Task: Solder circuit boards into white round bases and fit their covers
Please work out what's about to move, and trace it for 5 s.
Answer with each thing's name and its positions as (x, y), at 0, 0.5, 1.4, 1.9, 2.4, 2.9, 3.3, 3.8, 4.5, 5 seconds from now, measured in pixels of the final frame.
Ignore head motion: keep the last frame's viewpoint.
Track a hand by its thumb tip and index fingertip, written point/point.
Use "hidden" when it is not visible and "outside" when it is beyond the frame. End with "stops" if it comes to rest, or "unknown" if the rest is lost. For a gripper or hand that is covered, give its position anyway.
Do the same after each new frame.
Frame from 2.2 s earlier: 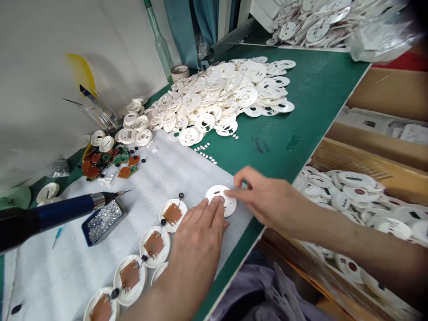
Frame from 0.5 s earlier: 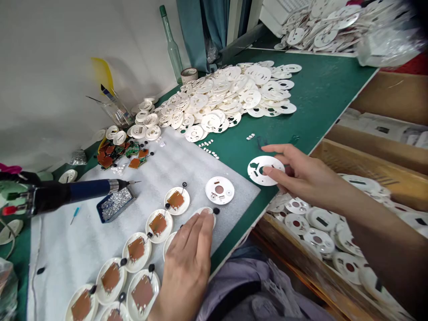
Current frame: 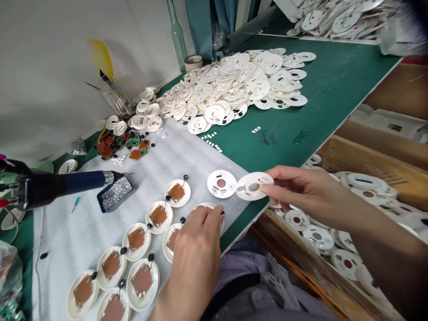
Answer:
white round slotted cover: (254, 186) (244, 195) (209, 220) stops
white round slotted cover: hidden hidden hidden hidden (223, 112) (232, 178) (221, 190) (225, 202) (217, 214) (191, 227)
white round base with circuit board: (210, 217) (207, 217) (208, 226) hidden hidden hidden hidden hidden hidden hidden
white round base with circuit board: (174, 241) (174, 241) (174, 241) (174, 244) (165, 248) (167, 248) (165, 255) (173, 259) (172, 256) (169, 258)
left hand: (218, 218)/(225, 209) (215, 240)/(222, 215) (209, 241)/(213, 224) (190, 258)/(190, 236) (173, 253)/(177, 232) (176, 253)/(177, 233) (174, 255)/(178, 242) (185, 258)/(186, 241) (181, 276)/(195, 247) (184, 279)/(193, 247)
right hand: (256, 190)/(254, 190) (246, 201)/(246, 199) (226, 217)/(212, 212) (226, 144)/(215, 142) (221, 110)/(229, 111) (235, 173)/(231, 174) (216, 193)/(213, 181) (220, 201)/(223, 194) (212, 219)/(223, 216) (185, 240)/(198, 228)

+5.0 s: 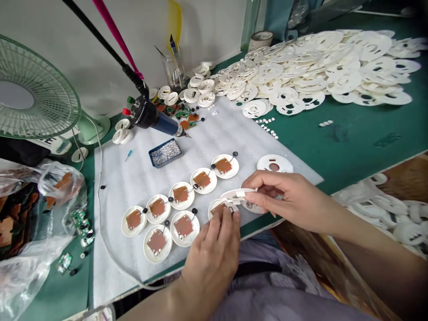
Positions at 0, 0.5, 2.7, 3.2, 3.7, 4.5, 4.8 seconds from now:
white round slotted cover: (239, 195) (248, 196) (225, 205) stops
white round slotted cover: hidden hidden hidden hidden (253, 171) (219, 192) (209, 193)
white round base with circuit board: (185, 227) (185, 227) (185, 228) (196, 231) (194, 235) stops
white round base with circuit board: (157, 243) (157, 243) (157, 243) (157, 243) (155, 253) (154, 250) (155, 247)
left hand: (226, 236)/(236, 214) (230, 235)/(232, 210) (184, 233)/(187, 217) (199, 253)/(209, 241) (153, 260)/(154, 240) (151, 255)/(152, 247) (149, 259)/(154, 251)
right hand: (245, 199)/(247, 198) (246, 192)/(243, 182) unknown

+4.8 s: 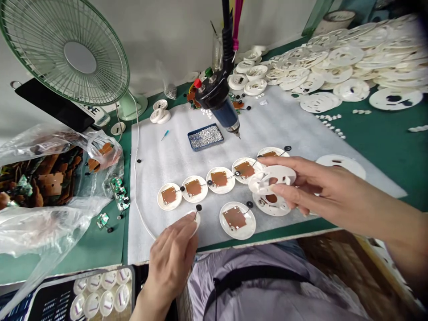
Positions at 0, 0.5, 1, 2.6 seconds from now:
white round slotted cover: (272, 180) (256, 197) (236, 206) (186, 215)
white round base with circuit board: (191, 225) (199, 234) (194, 228) hidden
left hand: (189, 233)/(197, 227) (201, 221)/(209, 220) (194, 250)/(210, 232) (219, 242)/(216, 233)
right hand: (274, 186)/(258, 163) (258, 195)/(247, 175) (232, 206)/(227, 189) unknown

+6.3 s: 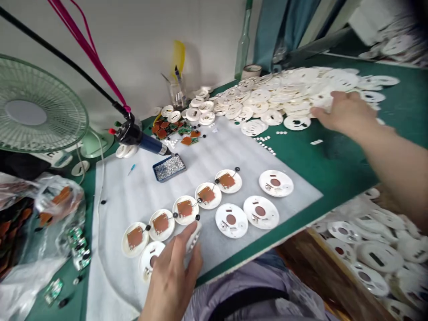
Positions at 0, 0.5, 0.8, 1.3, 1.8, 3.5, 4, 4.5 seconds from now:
blue and black hanging electric screwdriver: (140, 138) (140, 138) (140, 138) (193, 197) (228, 240) hidden hidden (282, 212)
white round base with circuit board: (193, 237) (190, 243) (191, 242) (196, 248) (189, 246) (188, 247) (189, 241) (187, 239)
left hand: (196, 245)/(195, 226) (194, 243)/(197, 232) (192, 248)/(195, 235) (187, 276)/(191, 265) (182, 278)/(196, 268) (184, 270)/(191, 267) (197, 265)/(202, 246) (188, 254)/(194, 237)

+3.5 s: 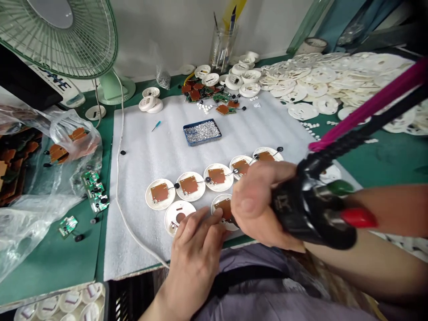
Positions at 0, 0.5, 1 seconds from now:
left hand: (223, 230)/(228, 230) (236, 228)/(244, 212) (226, 218)/(239, 202)

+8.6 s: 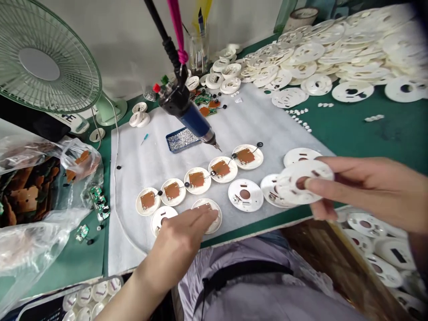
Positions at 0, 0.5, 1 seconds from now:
white round slotted cover: (304, 182) (244, 200) (240, 178)
left hand: (209, 221)/(221, 215) (207, 237)/(222, 218) (209, 219)/(219, 204)
right hand: (295, 198)/(298, 205) (244, 207)/(263, 215) (239, 182)/(240, 175)

